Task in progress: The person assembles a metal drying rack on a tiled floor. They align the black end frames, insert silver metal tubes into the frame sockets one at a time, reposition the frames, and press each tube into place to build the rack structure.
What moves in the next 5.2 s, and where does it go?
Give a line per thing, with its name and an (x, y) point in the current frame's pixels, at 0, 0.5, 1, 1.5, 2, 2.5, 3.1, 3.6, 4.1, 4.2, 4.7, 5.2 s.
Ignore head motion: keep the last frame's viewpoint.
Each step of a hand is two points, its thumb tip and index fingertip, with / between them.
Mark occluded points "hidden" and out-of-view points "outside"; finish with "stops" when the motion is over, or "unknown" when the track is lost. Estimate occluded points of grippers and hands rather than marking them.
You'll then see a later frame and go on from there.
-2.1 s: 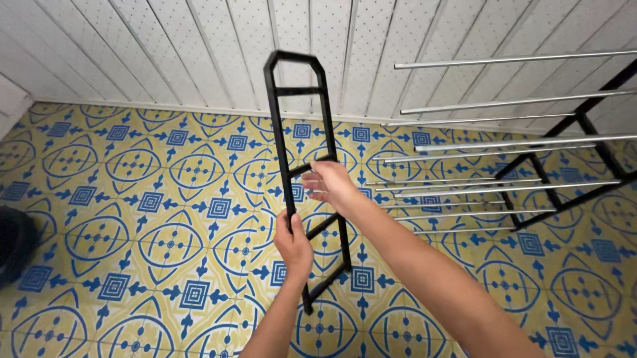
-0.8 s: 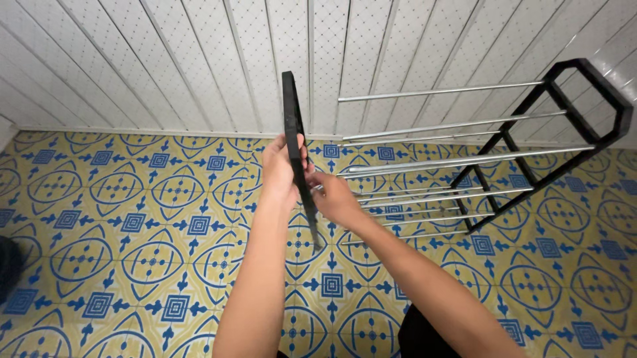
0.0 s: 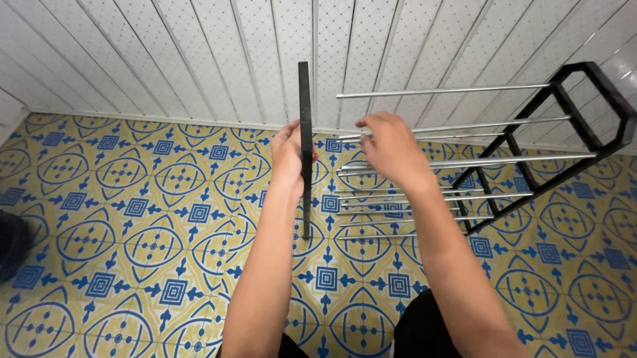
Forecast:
black plastic end frame: (307, 154) (311, 156) (315, 156) (328, 159) (322, 157) (324, 156) (325, 156) (327, 158) (327, 158) (328, 159) (326, 158) (325, 153)
silver metal tube: (454, 127) (455, 135) (462, 137) (461, 139) (457, 139) (457, 140) (459, 138) (459, 138) (459, 137) (461, 137) stops
left hand: (305, 126)/(308, 120) (307, 131)/(313, 127) (314, 133)/(311, 121) (329, 132)/(323, 123) (321, 132)/(320, 121) (323, 132)/(320, 121) (325, 131)/(323, 122) (324, 131)/(319, 118) (322, 134)/(319, 121) (323, 134)/(318, 122) (323, 134)/(319, 119) (314, 133)/(325, 114)
right hand: (363, 137)/(361, 126) (376, 148)/(371, 138) (384, 143)/(380, 139) (382, 136)/(371, 127) (383, 133)/(370, 123) (379, 133)/(366, 123) (375, 133)/(367, 125) (374, 134)/(373, 126) (379, 137)/(370, 130) (379, 137)/(368, 131) (372, 137)/(371, 132) (375, 129)/(374, 130)

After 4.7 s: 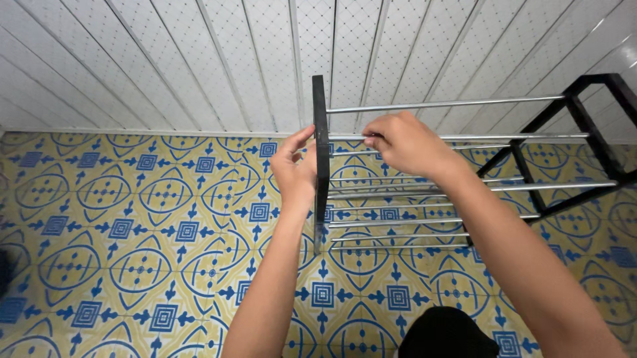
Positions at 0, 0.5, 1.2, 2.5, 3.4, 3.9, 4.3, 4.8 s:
silver metal tube: (459, 137) (462, 141) (461, 138) (462, 140) stops
left hand: (317, 142)/(312, 126) (307, 141)/(318, 121) (322, 150)/(318, 125) (324, 150)/(317, 125) (320, 144)/(318, 127) (329, 149)/(327, 134) (324, 152)/(323, 136) (310, 148)/(322, 139)
right hand: (367, 142)/(366, 137) (371, 133)/(369, 134) (371, 136)/(372, 134) (383, 138)/(381, 139) (362, 169)/(364, 157) (384, 140)/(389, 143) (386, 142)/(384, 144) (377, 142)/(377, 132)

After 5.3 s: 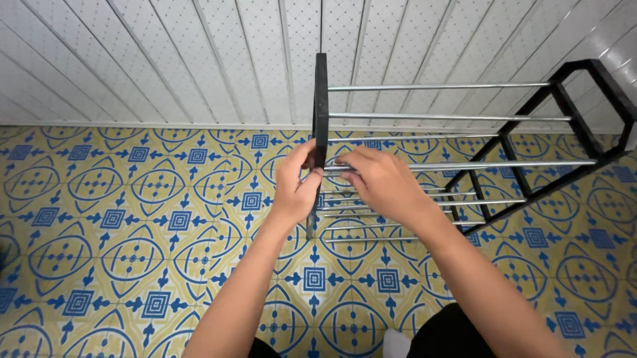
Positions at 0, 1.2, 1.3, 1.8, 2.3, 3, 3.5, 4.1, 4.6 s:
silver metal tube: (460, 165) (467, 156) (468, 156) (470, 156) (470, 152) (472, 157) (475, 158) (469, 155) (453, 143)
left hand: (320, 169)/(321, 142) (325, 166)/(325, 143) (324, 166)/(324, 144) (324, 167)/(324, 146) (325, 166)/(323, 143) (325, 163)/(324, 142) (332, 164)/(330, 140) (325, 168)/(317, 136) (317, 199)/(317, 178)
right hand: (344, 176)/(341, 164) (355, 160)/(346, 155) (355, 160)/(346, 156) (360, 162)/(349, 157) (356, 156)/(348, 149) (384, 159)/(389, 158) (385, 158)/(387, 158) (378, 167)/(376, 152) (344, 197)/(342, 185)

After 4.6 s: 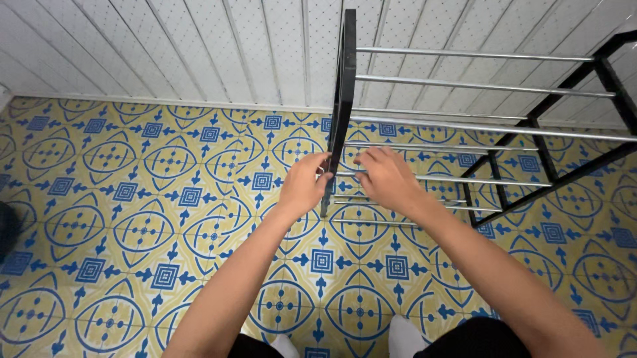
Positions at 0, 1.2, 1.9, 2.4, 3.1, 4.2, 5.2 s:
left hand: (329, 176)/(331, 155) (336, 174)/(329, 154) (333, 174)/(328, 155) (336, 173)/(328, 156) (323, 170)/(324, 158) (328, 170)/(323, 163) (325, 153)/(318, 142)
right hand: (358, 176)/(357, 164) (357, 171)/(358, 171) (357, 169)/(359, 168) (355, 168)/(356, 166) (393, 175)/(397, 174) (385, 174)/(389, 176) (359, 161)/(368, 159)

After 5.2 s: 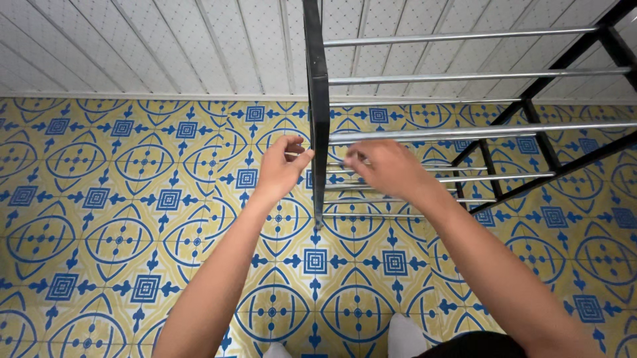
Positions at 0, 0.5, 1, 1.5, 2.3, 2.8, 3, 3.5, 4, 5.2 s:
black plastic end frame: (318, 119) (307, 119) (304, 121) (296, 120) (301, 120) (303, 121) stops
silver metal tube: (433, 138) (425, 137) (421, 139) stops
right hand: (347, 162)/(357, 159) (350, 147)/(337, 139) (350, 143)/(333, 134) (348, 153)/(336, 139) (310, 147)/(300, 136) (311, 143)/(302, 136) (313, 143)/(303, 136) (316, 149)/(301, 139) (317, 143)/(305, 137) (354, 150)/(354, 144)

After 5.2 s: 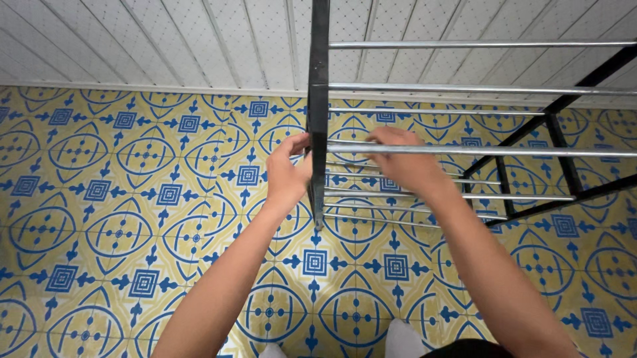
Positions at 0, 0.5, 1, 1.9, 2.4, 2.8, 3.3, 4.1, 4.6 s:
black plastic end frame: (317, 121) (325, 119) (324, 122) (326, 123) (331, 123) (330, 124) (334, 124) (329, 126) (320, 125)
left hand: (315, 150)/(308, 134) (315, 154)/(318, 143) (311, 159)/(326, 147) (310, 207)/(316, 176) (324, 218)/(324, 205) (321, 219)/(322, 204) (319, 212)/(318, 198) (317, 211)/(316, 201) (313, 209)/(311, 200)
right hand: (369, 151)/(369, 144) (401, 146)/(391, 144) (399, 152)/(385, 148) (369, 175)/(364, 168) (346, 221)/(339, 203) (337, 211)/(325, 206) (342, 212)/(329, 205) (340, 210)/(327, 204) (353, 210)/(352, 207)

